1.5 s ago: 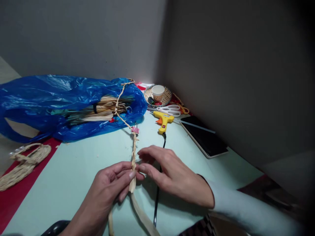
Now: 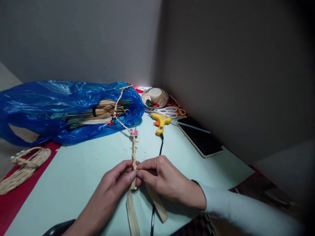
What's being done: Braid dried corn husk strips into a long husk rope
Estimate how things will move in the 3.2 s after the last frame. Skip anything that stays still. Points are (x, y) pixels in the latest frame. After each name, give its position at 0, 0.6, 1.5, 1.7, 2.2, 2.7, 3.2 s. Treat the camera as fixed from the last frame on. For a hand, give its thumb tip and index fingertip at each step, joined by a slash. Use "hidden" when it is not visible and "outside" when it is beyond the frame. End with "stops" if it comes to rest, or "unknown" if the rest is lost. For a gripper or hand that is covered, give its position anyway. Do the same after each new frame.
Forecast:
left hand: (137, 169)/(139, 168) (142, 173)/(137, 190) (142, 182)/(145, 170) (141, 179)/(141, 168) (137, 180)/(137, 183) (138, 196)/(142, 186) (137, 178)/(135, 172)
right hand: (139, 173)/(138, 189) (139, 182)/(145, 189) (131, 180)/(133, 180) (132, 180)/(134, 178) (139, 178)/(140, 182) (142, 179)/(142, 183) (137, 184)/(138, 181)

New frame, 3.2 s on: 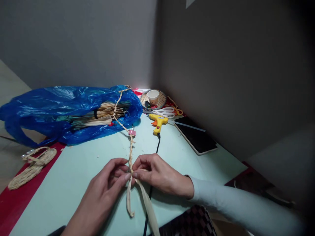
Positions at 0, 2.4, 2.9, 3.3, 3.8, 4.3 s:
braided corn husk rope: (131, 151) hidden (126, 143) (121, 132) (113, 116) (135, 120)
right hand: (132, 178)/(134, 176) (132, 127)/(133, 128) (128, 124)/(132, 129) (128, 127)/(131, 126) (129, 131)/(130, 129) (130, 132)/(127, 123)

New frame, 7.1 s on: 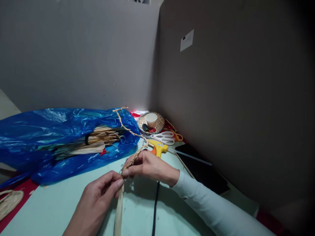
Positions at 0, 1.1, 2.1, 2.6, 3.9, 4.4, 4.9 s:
braided corn husk rope: (142, 149) (130, 153) (138, 155) (136, 150) (135, 153) stops
pink binder clip: hidden (122, 179) (124, 170) (127, 163) (124, 167) stops
left hand: (124, 178)/(120, 192) (120, 170)/(116, 180) (121, 169)/(120, 174) (117, 168)/(115, 173) (120, 172)/(119, 179) (120, 171)/(119, 178) (122, 171)/(120, 180)
right hand: (120, 175)/(126, 177) (123, 173)/(124, 177) (124, 172)/(121, 167) (130, 164)/(127, 165) (128, 167)/(127, 173) (130, 166)/(128, 171) (130, 166)/(126, 170)

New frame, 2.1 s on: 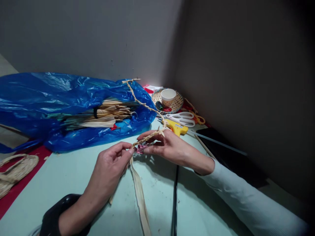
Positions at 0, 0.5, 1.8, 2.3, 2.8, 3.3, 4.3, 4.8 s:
braided corn husk rope: (157, 133) (153, 128) (152, 131) (153, 133) (152, 132) (151, 131) (145, 135) (127, 129)
pink binder clip: (140, 149) (144, 142) (139, 145) (141, 145) (140, 145) (141, 144) (137, 161) (128, 155)
left hand: (136, 147)/(134, 152) (131, 145)/(128, 150) (134, 149)/(133, 156) (135, 149)/(133, 155) (137, 149)/(134, 158) (135, 145)/(135, 145) (138, 160)/(125, 177) (131, 159)/(125, 167)
right hand: (141, 151)/(136, 145) (149, 143)/(143, 143) (144, 146)/(142, 151) (146, 145)/(144, 150) (147, 145)/(141, 149) (148, 144)/(143, 150) (146, 159)/(148, 157) (155, 137)/(154, 144)

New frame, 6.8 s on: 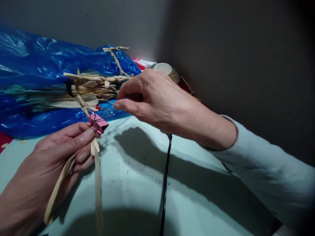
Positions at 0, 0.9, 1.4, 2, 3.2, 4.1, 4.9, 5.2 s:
braided corn husk rope: (79, 79) (124, 120) (128, 112) (118, 93) (122, 97) (128, 100) (128, 98) (122, 101)
pink binder clip: (97, 124) (115, 158) (127, 145) (122, 125) (130, 127) stops
left hand: (99, 134)/(96, 129) (114, 157)/(114, 167) (127, 144)/(115, 159) (121, 124)/(113, 134) (133, 135)/(130, 135) (130, 148)/(130, 153) (136, 143)/(131, 134) (136, 143)/(132, 141)
right hand: (121, 101)/(130, 114) (138, 142)/(138, 148) (136, 127)/(133, 128) (131, 109)/(127, 110) (125, 137)/(127, 140) (135, 140)/(134, 151) (140, 142)/(137, 148) (139, 141)/(139, 150)

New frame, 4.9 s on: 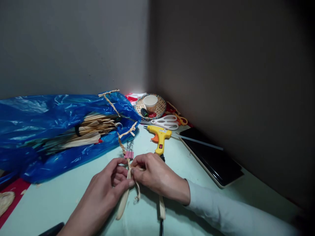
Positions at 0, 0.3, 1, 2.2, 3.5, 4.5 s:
braided corn husk rope: (123, 134) (119, 138) (113, 145) stops
left hand: (133, 173)/(129, 164) (133, 173)/(130, 172) (135, 167)/(132, 174) (128, 173)/(128, 181) (126, 210)/(140, 182) (135, 173)/(131, 178)
right hand: (136, 172)/(134, 177) (136, 171)/(137, 179) (136, 177)/(133, 178) (136, 172)/(137, 177) (134, 174)/(133, 182) (137, 178)/(134, 187)

